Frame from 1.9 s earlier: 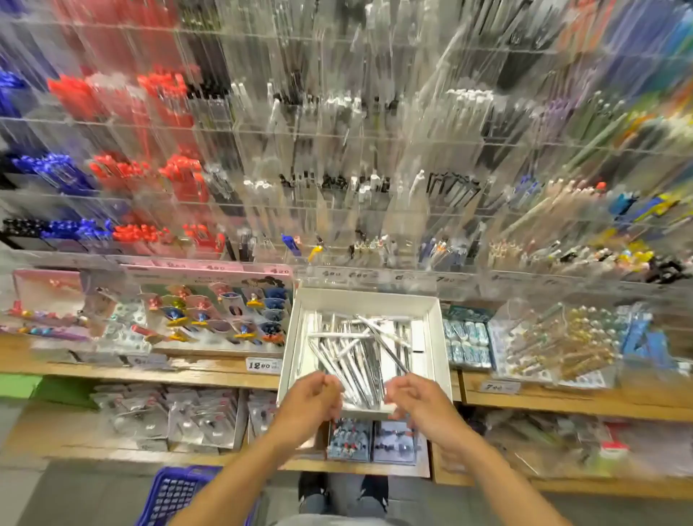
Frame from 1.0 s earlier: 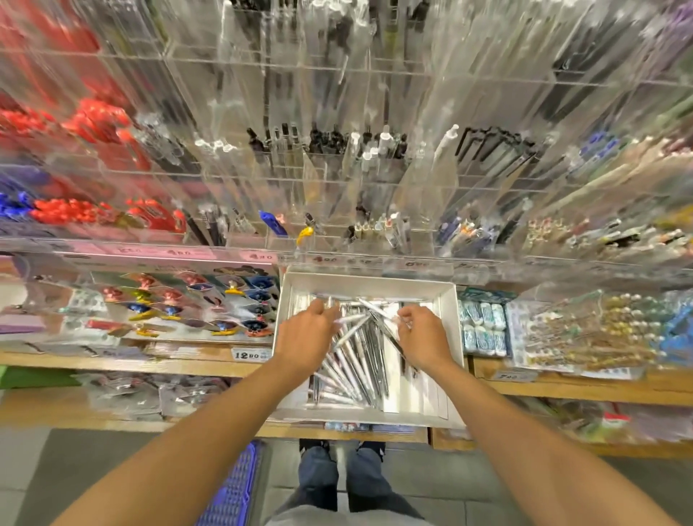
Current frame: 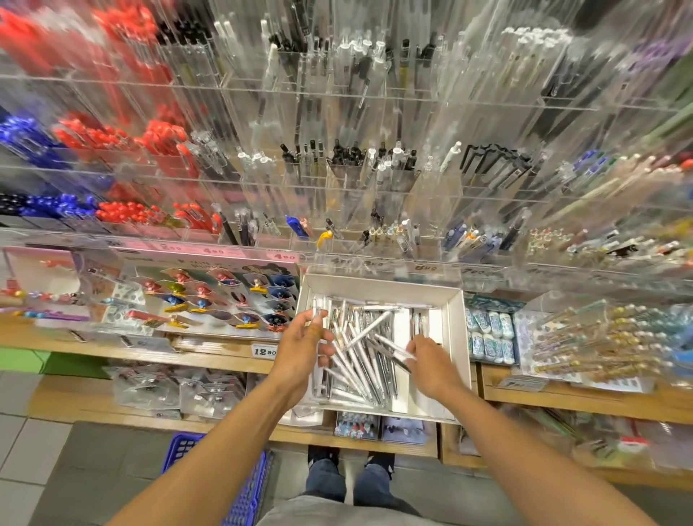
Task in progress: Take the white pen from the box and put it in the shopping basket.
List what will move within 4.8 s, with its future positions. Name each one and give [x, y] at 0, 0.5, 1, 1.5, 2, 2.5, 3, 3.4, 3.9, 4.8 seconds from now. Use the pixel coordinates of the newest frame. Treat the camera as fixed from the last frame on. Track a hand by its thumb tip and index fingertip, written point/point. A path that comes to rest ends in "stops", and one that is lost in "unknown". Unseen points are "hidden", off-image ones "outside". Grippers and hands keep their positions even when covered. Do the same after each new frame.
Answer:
bunch of white pens: [317, 338] [315, 333] [315, 333] [302, 341] [330, 335] [304, 344] [302, 355] [313, 356] [310, 356] [317, 356]
left hand: [319, 317]/[329, 317] [322, 314]/[331, 313] [331, 323]/[336, 325] [313, 327]/[319, 328] [354, 345]/[350, 342] [325, 330]/[326, 340] [322, 339]/[324, 341] [337, 336]/[337, 345] [323, 332]/[327, 338] [346, 335]/[328, 337]
right hand: [407, 359]/[408, 356] [393, 338]/[388, 335] [349, 344]/[353, 329] [357, 372]/[359, 367] [360, 315]/[360, 324] [371, 326]/[376, 335] [375, 345]/[389, 331] [344, 361]/[346, 346] [369, 358]/[371, 350] [328, 366]/[334, 369]

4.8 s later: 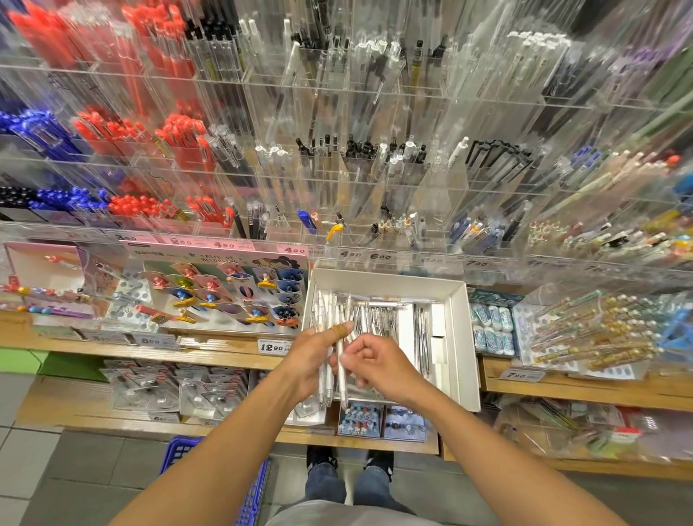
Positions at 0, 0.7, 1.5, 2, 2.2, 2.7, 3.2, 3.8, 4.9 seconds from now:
bunch of white pens: [328, 347] [316, 349] [320, 350] [306, 352] [307, 352] [321, 353] [307, 353] [321, 351] [306, 358]
left hand: [357, 325]/[337, 330] [334, 326]/[335, 329] [346, 333]/[341, 334] [324, 330]/[325, 332] [326, 333]/[323, 331] [350, 327]/[325, 331] [321, 334]/[316, 335] [335, 326]/[332, 330] [326, 344]/[323, 338]
right hand: [340, 355]/[346, 359] [370, 361]/[371, 365] [333, 345]/[338, 346] [364, 365]/[362, 361] [364, 352]/[365, 361] [332, 354]/[339, 351] [351, 372]/[354, 366] [343, 333]/[346, 332] [347, 344]/[351, 343]

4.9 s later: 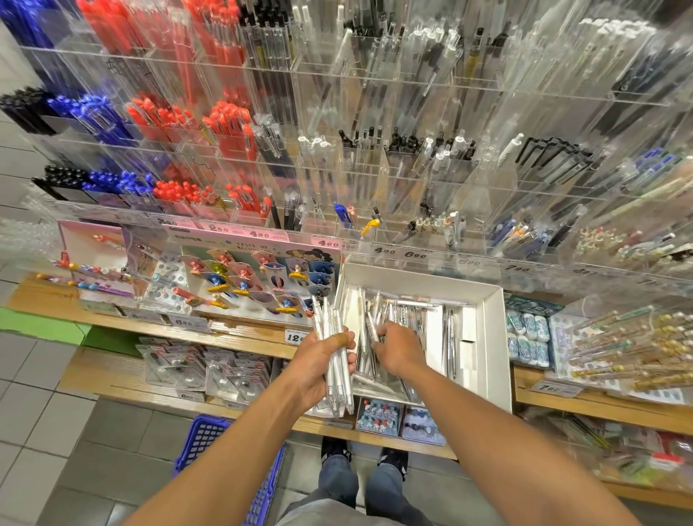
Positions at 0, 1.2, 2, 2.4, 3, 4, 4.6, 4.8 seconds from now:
bunch of white pens: [334, 352] [358, 351] [351, 347] [356, 352] [356, 343] [358, 345] [336, 360] [311, 383]
single white pen: hidden hidden hidden hidden hidden [425, 321] [412, 335] [391, 350]
left hand: [355, 340]/[352, 334] [386, 344]/[380, 334] [376, 337]/[361, 327] [382, 339]/[369, 332] [381, 330]/[371, 324] [382, 335]/[377, 332] [360, 354]/[351, 343] [334, 373]/[326, 361]
right hand: [373, 341]/[377, 341] [370, 332]/[371, 336] [442, 312]/[430, 303] [428, 348]/[427, 352] [413, 327]/[410, 325] [453, 320]/[440, 316] [409, 330]/[408, 338] [386, 344]/[392, 349]

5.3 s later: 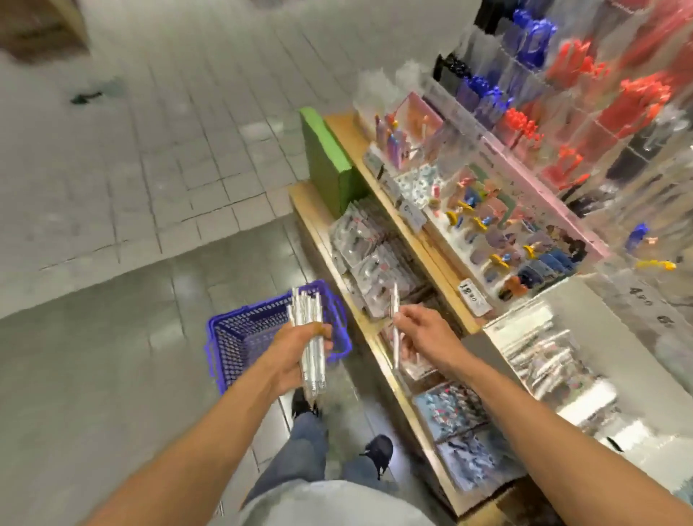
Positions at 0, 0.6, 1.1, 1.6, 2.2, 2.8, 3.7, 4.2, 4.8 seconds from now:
bunch of white pens: [310, 341] [103, 339] [201, 344] [236, 342] [240, 341] stops
single white pen: [395, 323] [251, 338] [260, 347] [266, 347] [263, 347] [265, 347] stops
left hand: [330, 335]/[331, 331] [202, 359]/[205, 357] [240, 352]/[238, 354] [260, 347]/[249, 349] [261, 345]/[241, 346] [256, 351]/[246, 349] [262, 360]/[260, 359] [265, 350]/[264, 352] [254, 342]/[256, 347]
right hand: [394, 318]/[398, 331] [249, 330]/[247, 332] [259, 341]/[258, 341] [264, 342]/[264, 339] [263, 343]/[262, 337] [264, 351]/[268, 346] [266, 346]/[268, 341] [273, 349]/[273, 342] [272, 337]/[273, 339]

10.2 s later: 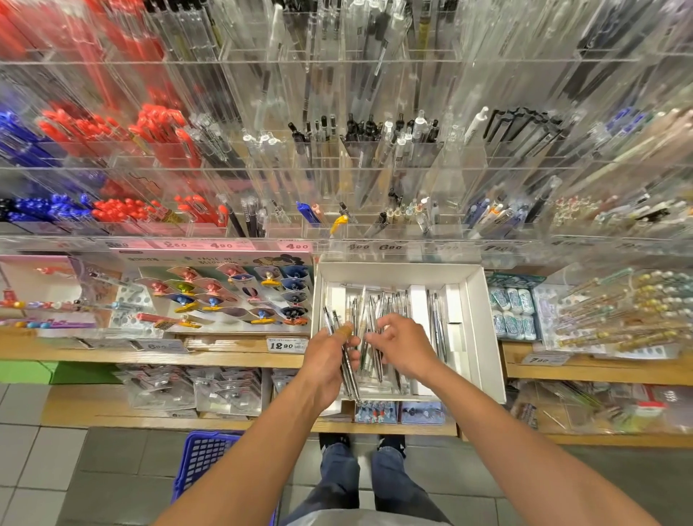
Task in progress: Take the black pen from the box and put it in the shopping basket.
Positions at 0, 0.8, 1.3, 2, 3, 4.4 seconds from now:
bunch of black pens: [342, 356] [343, 354] [350, 356] [357, 343] [345, 350] [346, 355]
left hand: [349, 328]/[350, 330] [348, 326]/[350, 327] [350, 327]/[354, 329] [376, 312]/[355, 322] [354, 324]/[356, 326] [355, 330]/[348, 330]
right hand: [365, 331]/[374, 329] [449, 343]/[442, 348] [444, 355]/[439, 350] [359, 350]/[369, 357] [442, 341]/[436, 345] [422, 329]/[435, 328]

